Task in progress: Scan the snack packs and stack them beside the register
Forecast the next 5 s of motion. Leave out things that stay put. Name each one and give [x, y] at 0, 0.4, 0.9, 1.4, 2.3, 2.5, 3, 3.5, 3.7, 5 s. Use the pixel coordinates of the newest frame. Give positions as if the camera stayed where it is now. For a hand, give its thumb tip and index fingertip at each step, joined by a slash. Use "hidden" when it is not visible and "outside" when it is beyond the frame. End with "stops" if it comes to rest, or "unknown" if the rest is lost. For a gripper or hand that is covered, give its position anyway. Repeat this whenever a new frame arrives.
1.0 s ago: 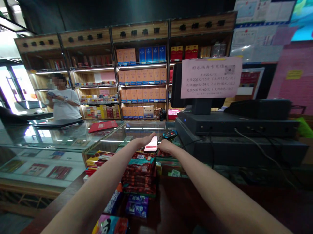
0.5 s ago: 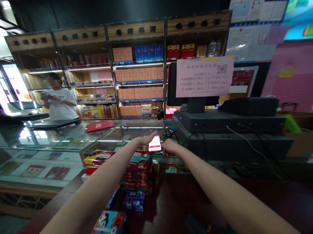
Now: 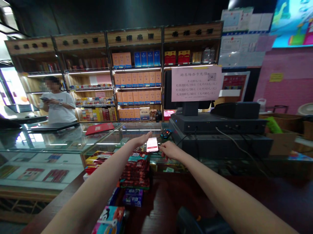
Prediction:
red and teal snack pack: [137, 158] [137, 158] [137, 158] [137, 158] [137, 158] [137, 158] [137, 160] [147, 162] [156, 161] [187, 191]
left hand: [153, 131]/[152, 135] [148, 132]/[148, 139] [152, 165]/[154, 160] [163, 209]/[168, 198] [131, 158]/[132, 156] [129, 159]/[132, 156] [130, 159]/[132, 156] [135, 159]/[140, 157] [137, 165]/[145, 156] [171, 185]/[169, 184]
right hand: [161, 149]/[159, 154] [177, 159]/[171, 157] [196, 185]/[188, 179] [198, 195]/[189, 189] [150, 163]/[144, 157] [150, 163]/[142, 158] [153, 166]/[144, 158] [165, 170]/[154, 157] [177, 171]/[165, 156] [201, 187]/[201, 184]

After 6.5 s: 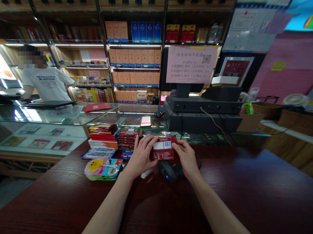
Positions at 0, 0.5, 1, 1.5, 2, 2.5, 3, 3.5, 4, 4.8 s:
red and teal snack pack: [163, 148] [159, 146] [156, 146] [154, 145] [153, 145] [152, 144] [152, 144] [154, 143] [160, 146] [172, 145]
black handheld barcode scanner: [171, 171] [171, 171] [173, 170] [179, 163] [182, 162] [182, 162] [175, 172] [168, 179] [172, 177] [172, 177]
left hand: [155, 158]/[158, 138] [152, 155]/[153, 138] [150, 155]/[151, 139] [147, 153]/[149, 138] [146, 153]/[148, 138] [145, 152]/[148, 138] [146, 152]/[147, 137] [147, 152]/[148, 137] [153, 153]/[154, 138] [158, 151]/[153, 134]
right hand: [173, 143]/[174, 142] [178, 146]/[176, 143] [182, 181]/[173, 158] [186, 171]/[179, 157] [186, 170]/[182, 158] [186, 171]/[182, 158] [181, 181]/[174, 164] [175, 189]/[167, 171] [182, 152]/[179, 146] [180, 149]/[181, 146]

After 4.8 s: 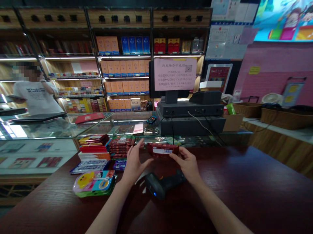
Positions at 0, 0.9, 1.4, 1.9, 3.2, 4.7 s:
red and teal snack pack: [163, 150] [167, 152] [191, 151] [204, 153] [197, 153] [196, 155]
left hand: [150, 158]/[144, 141] [155, 155]/[157, 150] [182, 160]/[186, 152] [200, 163]/[199, 158] [191, 159]/[188, 154] [146, 157]/[148, 147]
right hand: [170, 154]/[172, 150] [181, 155]/[175, 148] [210, 161]/[197, 146] [216, 157]/[208, 146] [205, 157]/[202, 151] [166, 153]/[162, 146]

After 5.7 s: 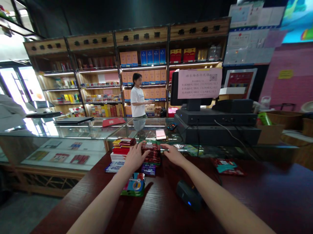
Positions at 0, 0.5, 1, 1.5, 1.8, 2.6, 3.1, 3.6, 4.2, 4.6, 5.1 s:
red and green snack pack: [152, 146] [151, 145] [153, 145] [167, 144] [181, 150] [185, 160] [188, 162] [189, 163] [184, 163] [181, 161] [178, 158]
left hand: [148, 150]/[142, 143] [148, 149]/[143, 145] [146, 144]/[146, 147] [156, 149]/[161, 144] [165, 159]/[172, 148] [173, 161]/[172, 160] [176, 162]/[171, 149] [180, 174]/[180, 152] [177, 175]/[177, 153] [174, 172]/[173, 152] [173, 170]/[170, 152]
right hand: [165, 152]/[159, 145] [164, 153]/[156, 144] [164, 152]/[158, 144] [181, 156]/[174, 143] [194, 161]/[190, 149] [198, 161]/[197, 162] [200, 157]/[198, 160] [200, 157]/[197, 160] [197, 159]/[193, 154] [196, 164]/[192, 157] [200, 174]/[193, 166]

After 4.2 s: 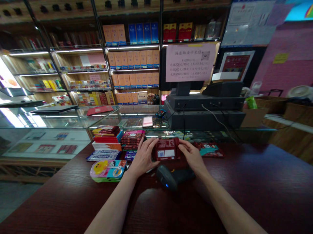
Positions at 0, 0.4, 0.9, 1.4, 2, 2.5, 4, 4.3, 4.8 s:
red and green snack pack: [166, 149] [163, 147] [160, 145] [155, 143] [152, 142] [151, 141] [165, 144] [169, 146] [168, 143]
black handheld barcode scanner: [173, 177] [173, 177] [173, 177] [171, 176] [174, 162] [174, 163] [168, 173] stops
left hand: [158, 160]/[158, 139] [155, 158]/[154, 139] [154, 156]/[151, 139] [151, 154]/[146, 137] [148, 152]/[144, 137] [148, 151]/[143, 137] [159, 155]/[157, 141] [160, 156]/[160, 141] [157, 152]/[153, 135]
right hand: [179, 145]/[176, 140] [177, 150]/[174, 143] [180, 159]/[175, 151] [184, 186]/[171, 167] [182, 173]/[174, 159] [183, 175]/[175, 161] [181, 145]/[178, 140] [180, 146]/[178, 145] [181, 145]/[180, 145]

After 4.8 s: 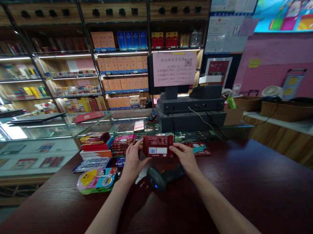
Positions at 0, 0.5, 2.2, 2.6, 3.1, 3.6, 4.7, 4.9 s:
red and green snack pack: [158, 146] [160, 146] [197, 144] [199, 146] [199, 148] [199, 149] [197, 148] [189, 146]
left hand: [148, 156]/[142, 139] [147, 150]/[147, 149] [186, 154]/[184, 139] [190, 153]/[188, 141] [192, 155]/[189, 143] [192, 155]/[188, 144] [176, 151]/[179, 142] [163, 149]/[168, 142]
right hand: [170, 147]/[169, 147] [173, 146]/[173, 146] [211, 156]/[205, 138] [213, 155]/[205, 140] [212, 155]/[204, 142] [211, 156]/[203, 144] [200, 153]/[194, 142] [191, 152]/[184, 141]

